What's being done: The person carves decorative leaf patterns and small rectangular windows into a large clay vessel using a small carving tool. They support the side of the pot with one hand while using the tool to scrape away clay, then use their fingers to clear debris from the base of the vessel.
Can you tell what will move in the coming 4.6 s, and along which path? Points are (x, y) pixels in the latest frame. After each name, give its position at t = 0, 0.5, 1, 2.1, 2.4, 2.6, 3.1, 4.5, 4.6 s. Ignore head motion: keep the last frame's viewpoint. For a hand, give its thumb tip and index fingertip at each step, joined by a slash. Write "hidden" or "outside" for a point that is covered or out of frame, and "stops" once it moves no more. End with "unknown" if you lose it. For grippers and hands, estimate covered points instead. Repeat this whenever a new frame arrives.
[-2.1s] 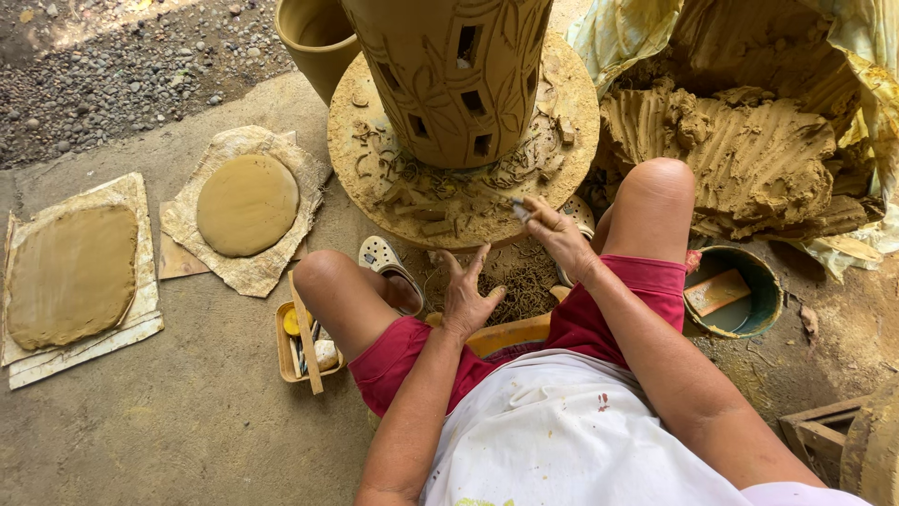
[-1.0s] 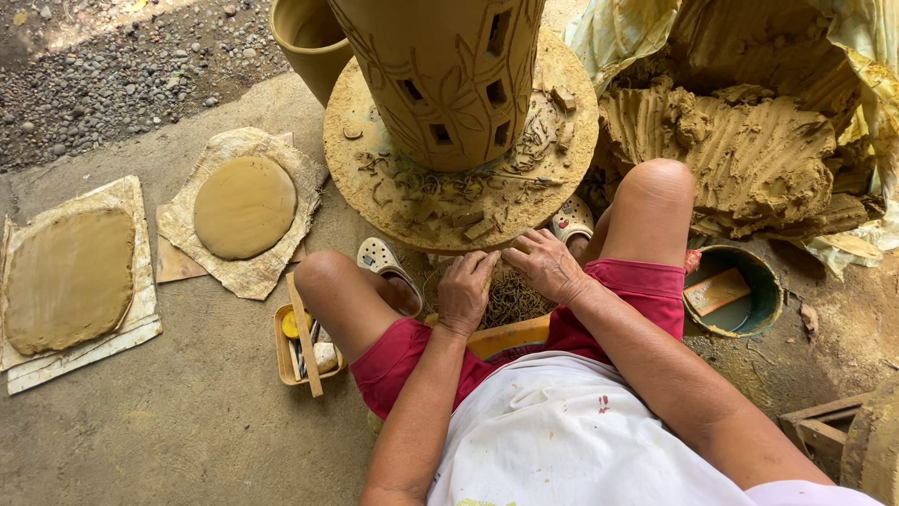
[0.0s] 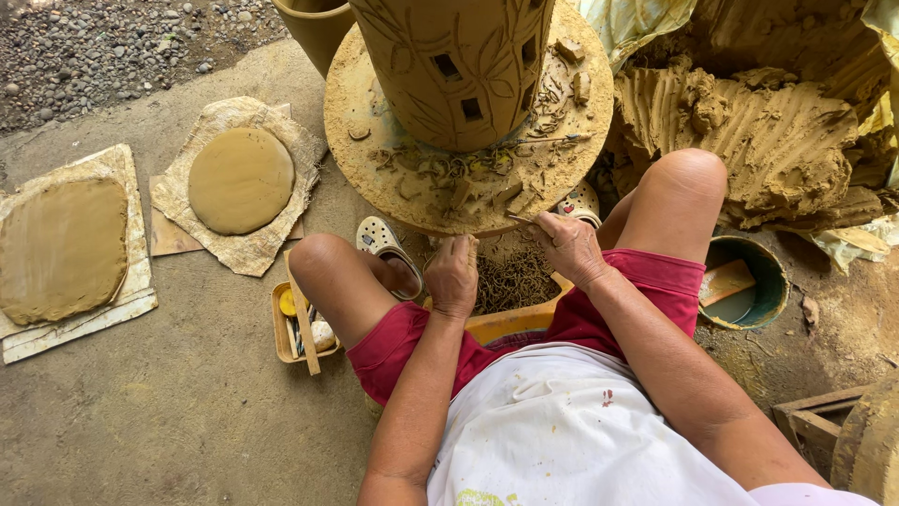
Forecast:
large carved clay vessel: (455, 70) (454, 75) (456, 76) (454, 100) stops
round pottery turntable: (469, 112) (470, 115) (472, 118) (466, 131) stops
small carving knife: (527, 221) (534, 216) (538, 208) (522, 167) (511, 166) (507, 164) (505, 159) stops
left hand: (472, 239)/(466, 235) (493, 268)/(483, 234) (480, 258)/(458, 216) (446, 155)/(351, 104) (451, 135)/(366, 100) (452, 133)/(373, 100) (454, 137)/(372, 104) (414, 120)/(356, 106) (366, 113)/(332, 106)
right hand: (532, 230)/(540, 227) (534, 225)/(536, 225) (541, 215)/(541, 209) (526, 167)/(517, 183) (511, 163)/(509, 180) (511, 162)/(510, 176) (508, 155)/(508, 170) (515, 153)/(508, 162) (514, 150)/(509, 161)

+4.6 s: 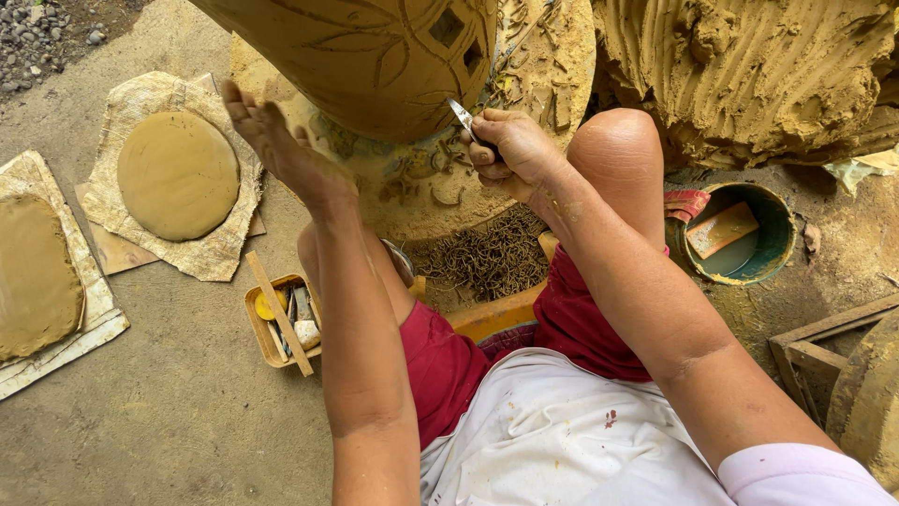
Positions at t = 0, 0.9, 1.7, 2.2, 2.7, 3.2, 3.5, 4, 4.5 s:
small carving knife: (471, 126) (461, 120) (456, 130) (459, 129) (453, 126) (449, 121) (440, 118) (436, 121) (460, 140)
left hand: (266, 108)/(222, 91) (235, 68)/(232, 36) (246, 80)/(230, 40) (245, 68)/(235, 38) (245, 68)/(236, 38) (253, 71)/(231, 34) (253, 72)/(230, 31) (244, 79)/(228, 39) (262, 85)/(239, 41)
right hand: (474, 116)/(470, 134) (461, 109)/(466, 131) (462, 122)/(462, 141) (466, 125)/(466, 143) (460, 122)/(461, 140) (450, 111)/(452, 129) (441, 104)/(443, 119) (443, 110)/(443, 128) (469, 132)/(466, 152)

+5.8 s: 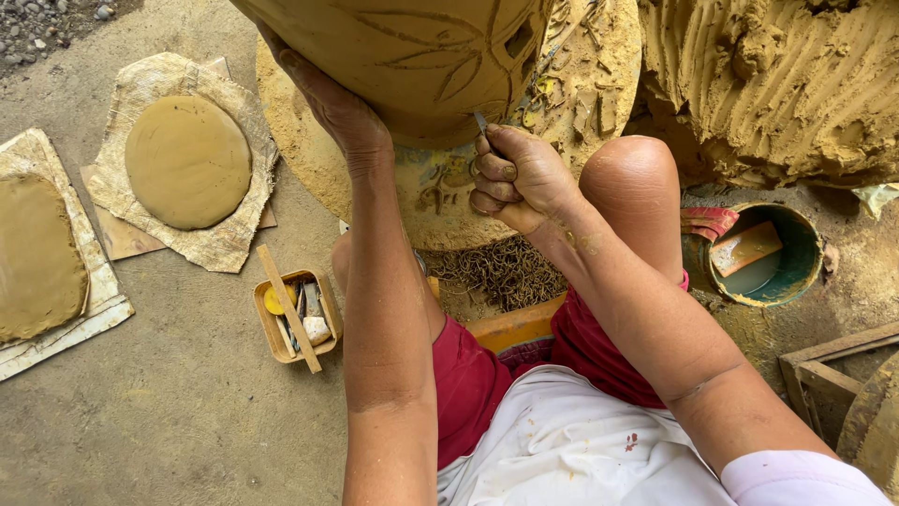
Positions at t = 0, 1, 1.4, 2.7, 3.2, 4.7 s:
small carving knife: (485, 132) (494, 153) (519, 136) (510, 121) (499, 117) (509, 128)
right hand: (492, 123)/(492, 146) (507, 155)/(506, 177) (527, 132)/(529, 155) (515, 112)/(521, 129) (499, 108)/(510, 127) (517, 123)/(520, 138)

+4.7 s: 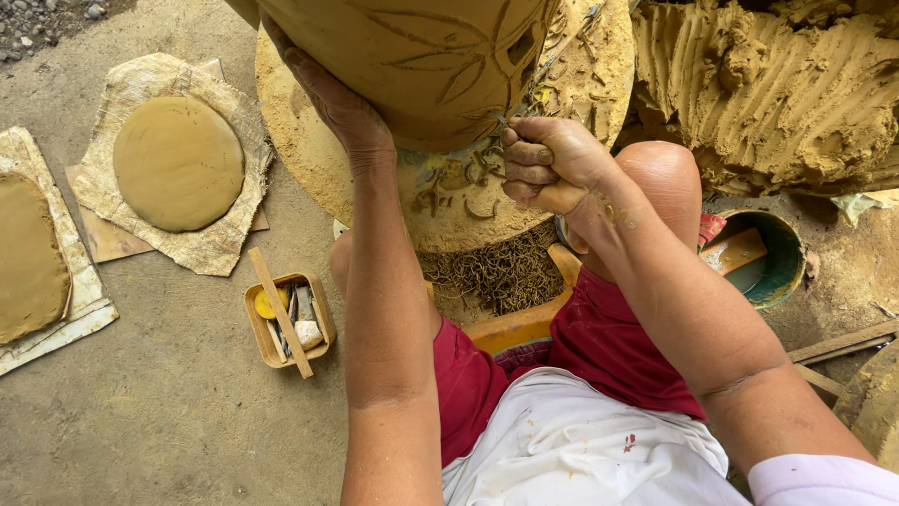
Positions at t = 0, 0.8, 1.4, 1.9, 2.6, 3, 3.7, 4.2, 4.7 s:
large carved clay vessel: (421, 66) (423, 74) (423, 69) (424, 70) (429, 66) (423, 65) (421, 63) (419, 65) (409, 49)
small carving knife: (506, 126) (485, 123) (493, 139) (489, 136) (496, 144) (516, 137) (506, 124) (517, 133) (520, 131)
left hand: (291, 66)/(268, 20) (307, 79)/(280, 32) (302, 67)/(280, 21) (302, 70)/(280, 24) (302, 70)/(279, 21) (296, 61)/(274, 15) (298, 71)/(274, 19) stops
right hand: (513, 123)/(517, 136) (483, 112)/(496, 132) (497, 138)/(501, 157) (489, 125)/(492, 146) (502, 142)/(509, 170) (521, 137)/(534, 140) (509, 120)/(522, 129) (526, 132)/(532, 140) (527, 128)/(524, 151)

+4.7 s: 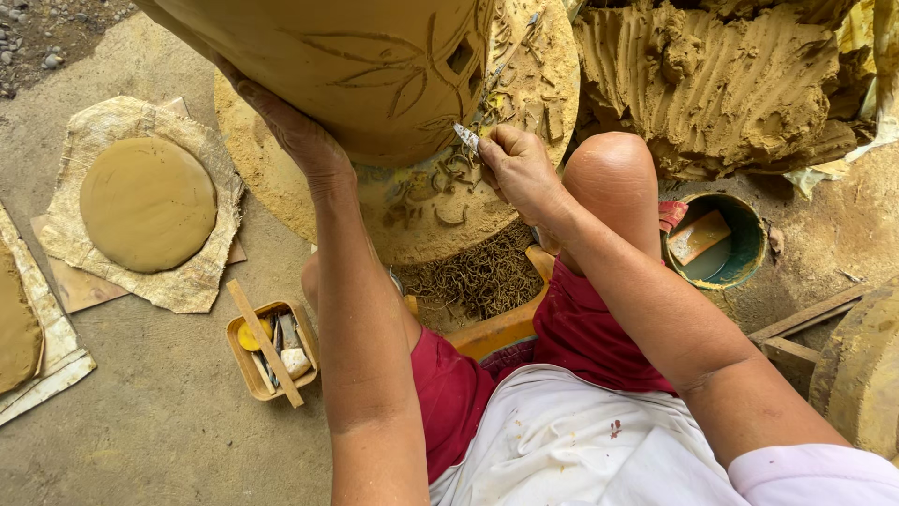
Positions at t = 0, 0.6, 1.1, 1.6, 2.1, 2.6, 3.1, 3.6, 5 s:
large carved clay vessel: (358, 73) (360, 83) (371, 86) (373, 88) (367, 85) stops
small carving knife: (475, 142) (472, 151) (454, 137) (447, 142) (435, 139) (432, 138) (453, 201) (469, 179) (491, 160)
left hand: (244, 103)/(217, 54) (241, 106)/(217, 57) (246, 102)/(221, 55) (250, 98)/(226, 55) (251, 100)/(226, 53) (253, 103)/(226, 57) (250, 105)/(225, 55) (378, 133)/(265, 124) (425, 170)/(453, 118)
right hand: (482, 138)/(482, 161) (481, 146)/(472, 155) (456, 130)/(458, 144) (449, 133)/(454, 143) (438, 132)/(442, 141) (436, 140)/(433, 148) (459, 194)/(453, 203) (473, 183)/(470, 147) (500, 167)/(495, 180)

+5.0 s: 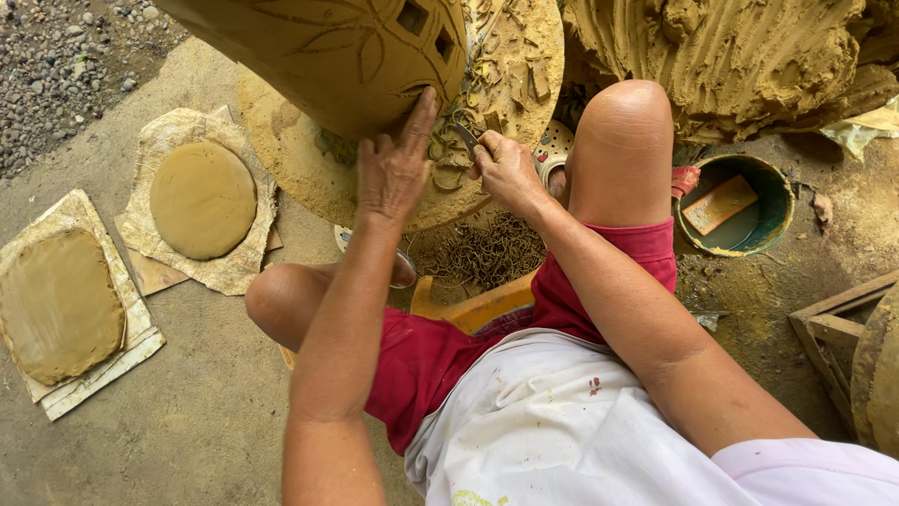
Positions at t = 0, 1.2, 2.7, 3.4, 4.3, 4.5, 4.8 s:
round pottery turntable: (400, 84) (400, 84) (400, 84) (400, 84) (400, 84) (400, 84) (387, 100)
small carving knife: (471, 139) (428, 105) (424, 109) hidden hidden hidden hidden
left hand: (414, 155)/(429, 102) (392, 191)/(357, 139) (395, 194)/(355, 140) (391, 215)/(344, 171) (393, 212)/(346, 171) (391, 205)/(328, 168) (430, 196)/(417, 193)
right hand: (478, 145)/(477, 158) (434, 95)/(436, 103) (432, 113)/(430, 119) (473, 129)/(474, 122) (441, 110)/(442, 94) (453, 141)/(460, 147) (444, 204)/(433, 196)

